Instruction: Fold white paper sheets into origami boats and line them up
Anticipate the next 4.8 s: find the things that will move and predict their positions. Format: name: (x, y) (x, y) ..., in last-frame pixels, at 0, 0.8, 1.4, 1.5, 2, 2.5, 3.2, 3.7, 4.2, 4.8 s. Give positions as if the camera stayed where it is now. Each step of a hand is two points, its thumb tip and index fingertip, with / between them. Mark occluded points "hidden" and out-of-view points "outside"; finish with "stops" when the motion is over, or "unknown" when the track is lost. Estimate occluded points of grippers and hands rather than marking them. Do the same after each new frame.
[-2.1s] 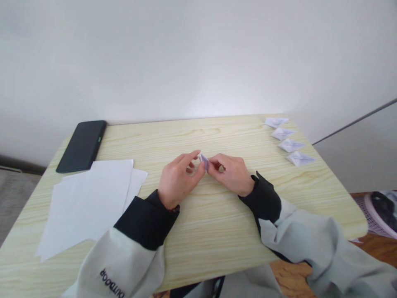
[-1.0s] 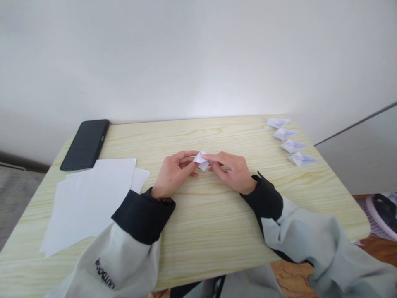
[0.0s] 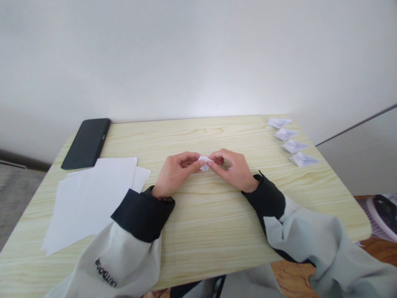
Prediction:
white origami paper boat: (205, 163) (203, 167) (204, 162) (203, 162) (206, 167) (207, 172) stops
left hand: (206, 161)/(205, 160) (205, 160)/(204, 164) (210, 168)/(206, 167) (211, 169)/(207, 168) (207, 164)/(205, 164) (206, 166)/(203, 167) (207, 169)/(205, 167) (213, 180)/(208, 174) (211, 172)/(209, 175) (206, 165)/(206, 166)
right hand: (209, 163)/(209, 163) (206, 166)/(208, 168) (210, 162)/(209, 164) (210, 163)/(210, 164) (209, 166)/(208, 167) stops

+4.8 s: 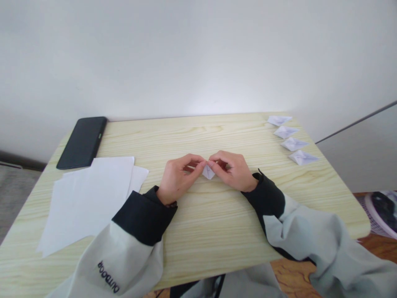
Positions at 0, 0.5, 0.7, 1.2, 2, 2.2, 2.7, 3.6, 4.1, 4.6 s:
white origami paper boat: (208, 171) (209, 160) (208, 159) (209, 161) (209, 156) (207, 157) (203, 157) stops
left hand: (207, 164)/(206, 165) (200, 155)/(199, 156) (198, 156)/(197, 154) (205, 164)/(202, 161) (202, 166)/(207, 162) (201, 164)/(204, 164) (201, 163)/(202, 164) (200, 163)/(199, 154) (195, 163)/(198, 158) (199, 163)/(200, 159)
right hand: (210, 164)/(209, 168) (217, 154)/(215, 155) (217, 152)/(217, 153) (215, 156)/(213, 157) (219, 154)/(216, 153) (218, 155)/(215, 154) (214, 165)/(209, 160) (212, 165)/(208, 167) (210, 166)/(202, 166) (209, 168)/(201, 166)

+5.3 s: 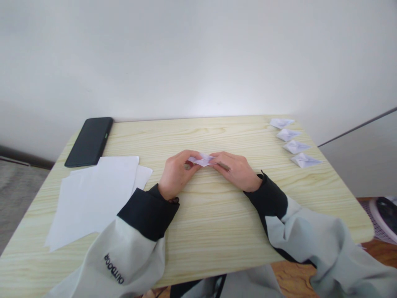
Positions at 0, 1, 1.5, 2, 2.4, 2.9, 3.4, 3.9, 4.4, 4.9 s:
white origami paper boat: (203, 160) (206, 159) (207, 160) (210, 160) (209, 161) (207, 163) (208, 165) (208, 166) (207, 169) (209, 163)
left hand: (202, 164)/(201, 159) (206, 162)/(201, 153) (203, 160)/(203, 155) (204, 166)/(209, 162) (204, 165)/(208, 161) (205, 164)/(206, 164) (207, 166)/(207, 168) (206, 168)/(206, 167) (206, 166)/(206, 169) (205, 168)/(207, 165)
right hand: (211, 166)/(209, 166) (212, 164)/(219, 162) (217, 157)/(213, 153) (217, 158)/(215, 157) (213, 165)/(210, 161) (213, 165)/(210, 166) (212, 167)/(208, 167) (211, 167)/(209, 167) (211, 168)/(210, 168) (214, 160)/(213, 160)

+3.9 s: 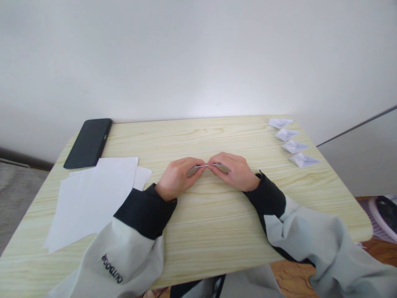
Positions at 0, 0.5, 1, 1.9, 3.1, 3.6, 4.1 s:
left hand: (205, 169)/(205, 167) (205, 166)/(205, 169) (204, 168)/(206, 166) (203, 167)/(205, 167) (203, 165)/(199, 162) (200, 164)/(203, 161) (201, 167)/(202, 159)
right hand: (210, 168)/(208, 167) (210, 168)/(208, 168) (213, 160)/(212, 160) (211, 169)/(204, 169) (211, 163)/(209, 160) (213, 161)/(211, 160) (211, 164)/(208, 161)

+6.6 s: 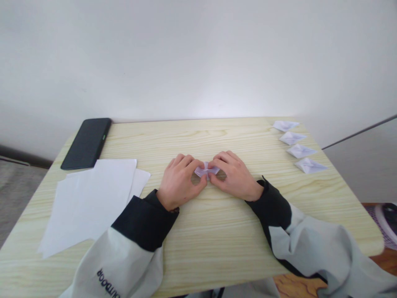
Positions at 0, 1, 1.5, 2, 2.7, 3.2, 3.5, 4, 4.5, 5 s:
white origami paper boat: (207, 171) (206, 171) (206, 169) (207, 171) (206, 170) (206, 162) (206, 165) (206, 167) (207, 167) (205, 165)
left hand: (204, 175)/(204, 171) (204, 175)/(203, 169) (203, 174)/(204, 167) (206, 175)/(205, 166) (204, 175)/(205, 167) (201, 168)/(199, 156) (200, 167)/(194, 161) (196, 168)/(196, 165) (197, 169)/(198, 170) (197, 167)/(195, 162)
right hand: (210, 173)/(208, 170) (208, 175)/(205, 169) (208, 173)/(206, 167) (210, 174)/(207, 167) (209, 173)/(206, 167) (215, 163)/(215, 160) (217, 172)/(216, 161) (218, 166)/(214, 165) (218, 166)/(214, 168) (218, 165)/(216, 163)

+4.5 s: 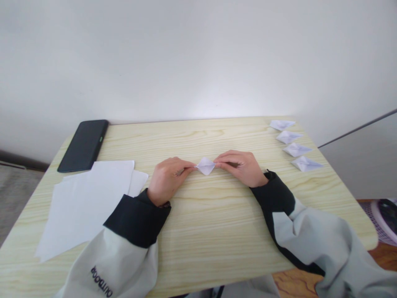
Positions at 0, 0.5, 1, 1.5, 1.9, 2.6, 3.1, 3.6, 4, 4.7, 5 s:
white origami paper boat: (206, 166) (203, 163) (206, 162) (221, 156) (263, 172) (319, 178) (319, 182) (326, 192) stops
white paper sheet: (103, 198) (103, 198) (103, 198) (103, 198) (103, 198) (103, 198) (103, 198) (103, 198) (103, 198) (82, 202) (136, 179)
left hand: (196, 167)/(197, 168) (195, 166)/(193, 161) (194, 165)/(195, 163) (202, 170)/(202, 160) (212, 183)/(212, 170) (215, 185)/(214, 170) (215, 185)/(215, 170) (210, 182)/(212, 171) (146, 188)/(130, 171) (110, 198)/(116, 196) (134, 183)/(141, 176)
right hand: (216, 165)/(212, 166) (216, 163)/(215, 162) (218, 159)/(217, 160) (231, 152)/(227, 150) (276, 171)/(270, 169) (341, 180)/(334, 177) (324, 182)/(321, 176) (239, 186)/(234, 185) (203, 172)/(199, 168) (196, 173)/(192, 167) (197, 173)/(193, 168)

